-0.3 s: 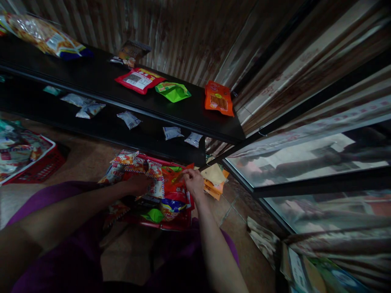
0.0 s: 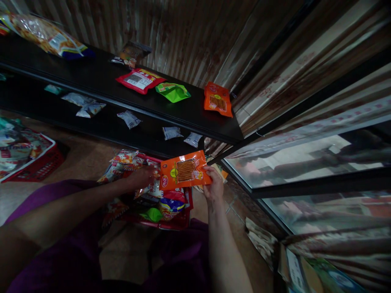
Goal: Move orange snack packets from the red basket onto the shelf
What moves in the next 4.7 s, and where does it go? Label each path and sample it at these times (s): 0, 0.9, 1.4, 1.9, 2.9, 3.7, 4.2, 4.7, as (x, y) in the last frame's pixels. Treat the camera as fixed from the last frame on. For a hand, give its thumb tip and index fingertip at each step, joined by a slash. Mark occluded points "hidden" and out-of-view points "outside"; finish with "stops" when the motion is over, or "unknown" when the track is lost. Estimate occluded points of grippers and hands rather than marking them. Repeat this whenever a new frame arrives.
orange snack packet: (185, 170) (176, 163) (168, 163) (168, 159) (160, 171) (162, 168) (162, 171) (169, 165)
left hand: (154, 177)/(158, 173) (153, 159)/(154, 160) (159, 171)/(160, 167) (157, 157)/(156, 156) (156, 149)/(153, 150) (154, 157)/(152, 158) (157, 158)/(155, 159) (159, 164)/(158, 165)
right hand: (207, 173)/(202, 170) (198, 166)/(200, 162) (185, 168)/(188, 165) (192, 163)/(191, 163) (172, 172)/(170, 170) (175, 167)/(172, 167) (175, 166)/(175, 167) (180, 164)/(180, 165)

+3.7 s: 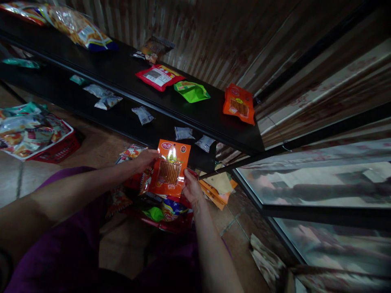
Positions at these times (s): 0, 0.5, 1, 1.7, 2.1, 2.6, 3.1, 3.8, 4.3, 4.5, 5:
orange snack packet: (170, 169) (170, 172) (177, 167) (181, 165) (175, 155) (175, 156) (167, 166) (163, 172) (167, 168) stops
left hand: (163, 157)/(161, 158) (166, 158)/(164, 159) (168, 165)/(167, 165) (166, 177)/(170, 168) (165, 168)/(168, 161) (165, 166)/(168, 160) (160, 146)/(158, 142) (157, 148)/(157, 146) stops
right hand: (184, 170)/(180, 169) (183, 169)/(183, 170) (189, 167)/(189, 169) (191, 166)/(191, 167) (182, 176)/(183, 163) (182, 180)/(184, 164) (180, 185)/(179, 169) (181, 185)/(178, 175) (188, 177)/(188, 170) stops

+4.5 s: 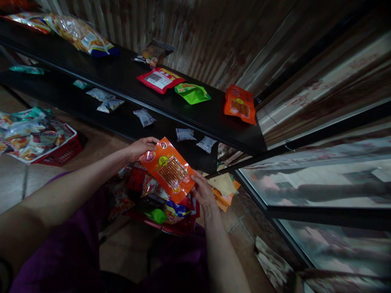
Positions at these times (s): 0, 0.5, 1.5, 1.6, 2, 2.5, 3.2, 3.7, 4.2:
orange snack packet: (169, 169) (170, 170) (171, 156) (171, 158) (174, 154) (170, 161) (173, 175) stops
right hand: (190, 176)/(189, 170) (191, 177)/(190, 172) (179, 176)/(177, 169) (178, 176)/(175, 169) (172, 178)/(168, 173) (158, 190)/(158, 177) (191, 168)/(191, 167) stops

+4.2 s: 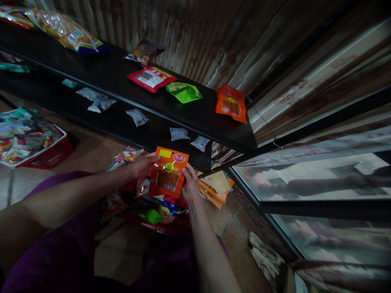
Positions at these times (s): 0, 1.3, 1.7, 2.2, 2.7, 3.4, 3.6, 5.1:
orange snack packet: (168, 173) (169, 171) (170, 173) (167, 167) (167, 163) (169, 163) (169, 162) (174, 154)
right hand: (182, 169)/(185, 164) (184, 169)/(187, 161) (184, 169)/(188, 160) (179, 170)/(182, 161) (176, 176)/(184, 158) (177, 179)/(181, 160) (177, 180)/(177, 160) (167, 175)/(172, 161)

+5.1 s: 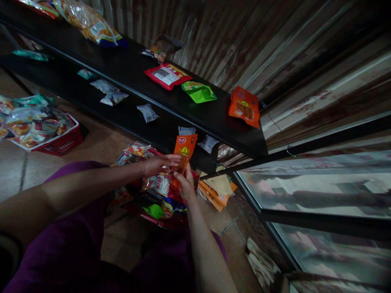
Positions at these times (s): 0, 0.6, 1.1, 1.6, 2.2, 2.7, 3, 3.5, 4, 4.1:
orange snack packet: (183, 153) (181, 164) (178, 167) (193, 156) (263, 102) (252, 107) (249, 109) stops
left hand: (177, 165)/(182, 159) (169, 164)/(169, 156) (171, 172)/(170, 170) (182, 167)/(184, 166) (247, 109)/(249, 100) (250, 112)/(250, 107) (241, 115)/(237, 110) (233, 113)/(235, 107) (236, 114)/(234, 110) (235, 114)/(233, 112)
right hand: (175, 173)/(180, 160) (185, 173)/(184, 168) (182, 174)/(182, 171) (192, 177)/(189, 171) (271, 116)/(267, 117) (262, 119)/(258, 119) (257, 125)/(254, 124) (257, 125)/(256, 124) (258, 130)/(256, 126) (258, 130)/(257, 128)

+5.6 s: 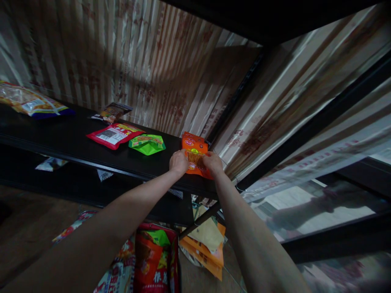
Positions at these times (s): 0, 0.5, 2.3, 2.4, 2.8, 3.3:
right hand: (204, 157)/(204, 155) (203, 157)/(205, 154) (205, 162)/(206, 156) (206, 162)/(206, 156) (205, 162)/(206, 158) (193, 159)/(194, 155)

